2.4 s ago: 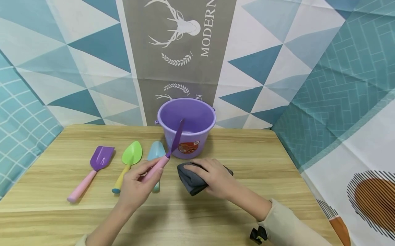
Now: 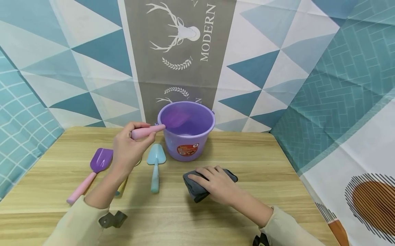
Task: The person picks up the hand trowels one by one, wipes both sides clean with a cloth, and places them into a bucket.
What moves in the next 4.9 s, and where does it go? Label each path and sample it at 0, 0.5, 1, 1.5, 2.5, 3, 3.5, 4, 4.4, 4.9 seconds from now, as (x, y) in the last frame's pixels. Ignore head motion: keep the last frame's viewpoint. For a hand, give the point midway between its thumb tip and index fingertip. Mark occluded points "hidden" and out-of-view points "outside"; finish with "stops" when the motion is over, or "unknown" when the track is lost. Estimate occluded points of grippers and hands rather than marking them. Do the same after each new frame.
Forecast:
left hand: (147, 131) (150, 124) (152, 117) (152, 111) (156, 107) (157, 107) (158, 109) (159, 113) stops

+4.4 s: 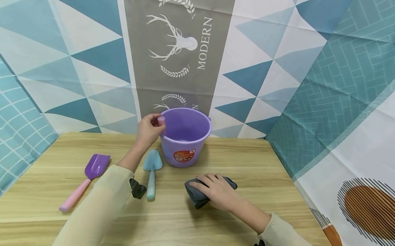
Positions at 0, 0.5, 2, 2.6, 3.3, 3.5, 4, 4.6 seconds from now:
left hand: (157, 121) (157, 121) (157, 123) (158, 124) (152, 124) (147, 124) (136, 131) (121, 140)

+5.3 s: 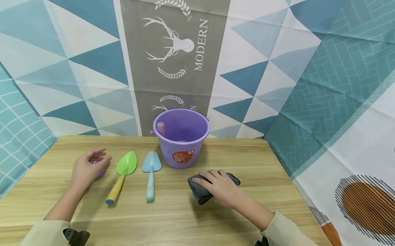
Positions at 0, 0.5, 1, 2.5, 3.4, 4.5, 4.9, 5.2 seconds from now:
purple trowel with pink handle: (99, 173) (99, 173) (99, 173) (93, 181) (92, 181) (90, 181) (92, 179) (96, 179)
left hand: (101, 154) (90, 167) (83, 175) (78, 187) (77, 186) (76, 186) (79, 186) (85, 186)

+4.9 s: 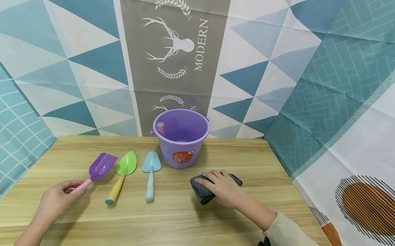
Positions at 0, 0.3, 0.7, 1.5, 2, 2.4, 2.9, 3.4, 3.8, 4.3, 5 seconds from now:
purple trowel with pink handle: (91, 180) (96, 179) (104, 179) (121, 182) (131, 185) (139, 186) (148, 188) (155, 189) (159, 190) (163, 189) (166, 187)
dark gray folded cloth: (210, 187) (210, 186) (210, 186) (210, 186) (209, 185) (208, 183) (205, 181) (202, 180) (198, 180) (194, 182) (195, 181)
left hand: (79, 186) (85, 186) (93, 187) (109, 191) (118, 193) (125, 194) (134, 196) (142, 197) (148, 197) (150, 196) (154, 195)

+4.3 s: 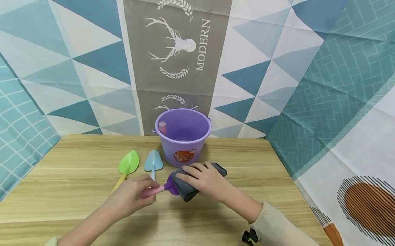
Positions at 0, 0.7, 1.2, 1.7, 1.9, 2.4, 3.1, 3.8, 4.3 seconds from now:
purple trowel with pink handle: (164, 187) (167, 186) (168, 185) (163, 185) (162, 184) (165, 181) (165, 182) (166, 180) (171, 180)
dark gray folded cloth: (196, 181) (196, 180) (200, 179) (209, 175) (209, 176) (197, 180) (206, 180) (204, 182) (203, 185)
left hand: (152, 194) (155, 193) (156, 193) (152, 194) (150, 193) (154, 188) (155, 189) (155, 186) (160, 189)
right hand: (179, 182) (177, 181) (182, 178) (191, 171) (192, 172) (178, 178) (188, 177) (183, 180) (183, 183)

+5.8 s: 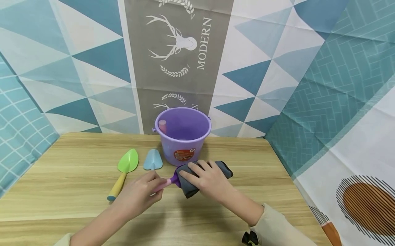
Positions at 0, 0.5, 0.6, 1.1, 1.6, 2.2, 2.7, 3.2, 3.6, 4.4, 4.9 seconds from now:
purple trowel with pink handle: (170, 180) (168, 182) (168, 182) (166, 180) (168, 172) (178, 172) (175, 169) (178, 172) (178, 170) (177, 175) (178, 176)
dark gray folded cloth: (201, 177) (210, 172) (212, 171) (214, 164) (214, 161) (210, 161) (200, 179) (211, 164) (204, 171) (212, 164) (200, 182)
left hand: (159, 188) (156, 190) (155, 190) (153, 189) (157, 181) (168, 181) (165, 179) (167, 181) (167, 180) (164, 185) (165, 186)
right hand: (182, 174) (194, 171) (197, 170) (205, 162) (208, 154) (205, 157) (194, 173) (207, 156) (197, 164) (205, 156) (194, 173)

